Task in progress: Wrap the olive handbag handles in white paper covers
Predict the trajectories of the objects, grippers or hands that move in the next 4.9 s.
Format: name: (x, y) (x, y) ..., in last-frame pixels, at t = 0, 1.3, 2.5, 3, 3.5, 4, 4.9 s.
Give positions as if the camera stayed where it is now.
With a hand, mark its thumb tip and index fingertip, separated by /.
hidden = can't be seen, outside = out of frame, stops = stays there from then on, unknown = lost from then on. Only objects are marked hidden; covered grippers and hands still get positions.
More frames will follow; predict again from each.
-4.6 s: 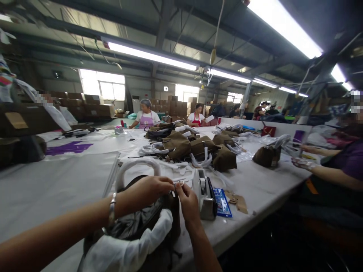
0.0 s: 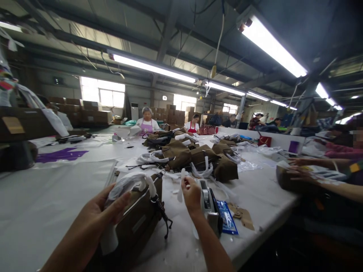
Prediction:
olive handbag: (133, 223) (127, 238) (134, 256) (123, 271) outside outside (134, 245)
white paper strip: (183, 184) (143, 215) (155, 208) (163, 213) (153, 203) (155, 196) hidden
left hand: (134, 192)/(130, 199) (143, 207)/(140, 193) (151, 189)/(148, 180) (151, 192)/(149, 182) (141, 205)/(148, 195) (147, 200)/(148, 183) (150, 197)/(152, 181)
right hand: (182, 180)/(182, 181) (182, 203)/(183, 198) (156, 212)/(147, 231) (164, 234)/(163, 207) (152, 207)/(150, 224) (155, 203)/(157, 199) (195, 240)/(189, 233)

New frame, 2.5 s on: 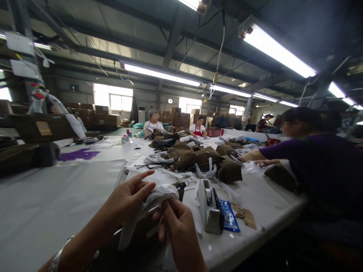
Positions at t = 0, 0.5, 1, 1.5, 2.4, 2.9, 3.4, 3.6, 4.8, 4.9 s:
olive handbag: (145, 234) (136, 242) (139, 242) (138, 241) (144, 227) (131, 234) stops
white paper strip: (162, 198) (167, 202) (158, 194) (159, 187) hidden hidden (147, 208) stops
left hand: (159, 179)/(156, 174) (159, 179)/(157, 174) (152, 188)/(157, 182) (156, 185)/(157, 172) (158, 187)/(159, 175) (144, 199)/(151, 181) outside/(164, 262) (154, 256)/(170, 245) (153, 254)/(168, 245) (162, 271)/(179, 262)
right hand: (163, 198)/(155, 214) (169, 211)/(168, 194) (160, 192)/(158, 206) (162, 189)/(164, 186) (196, 228)/(191, 221) (210, 237)/(204, 231) (202, 235)/(198, 234) (202, 235)/(200, 229) (206, 258)/(203, 264) outside

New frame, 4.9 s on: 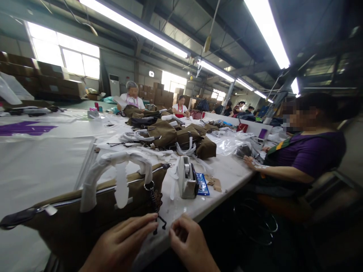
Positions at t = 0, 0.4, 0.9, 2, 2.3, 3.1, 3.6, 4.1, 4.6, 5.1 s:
left hand: (141, 237)/(158, 227) (140, 241)/(144, 246) (146, 231)/(149, 233) (144, 202)/(145, 189) (144, 201)/(144, 190) (143, 201)/(145, 190) (144, 199)/(147, 191) (136, 195)/(148, 186) (148, 201)/(148, 199) (144, 194)/(143, 182)
right hand: (173, 233)/(171, 238) (187, 216)/(185, 218) (165, 219)/(160, 224) (170, 200)/(165, 201) (173, 194)/(169, 194) (162, 200)/(158, 200) (154, 201)/(153, 200) (159, 193)/(153, 200) (165, 197)/(161, 190) (156, 198)/(153, 197)

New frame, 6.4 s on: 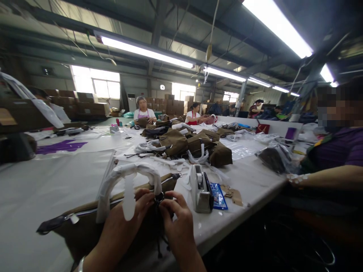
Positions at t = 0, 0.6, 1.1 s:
left hand: (149, 200)/(154, 195) (150, 200)/(155, 199) (144, 199)/(147, 198)
right hand: (164, 207)/(158, 205) (168, 184)/(169, 176) (180, 181)/(175, 178)

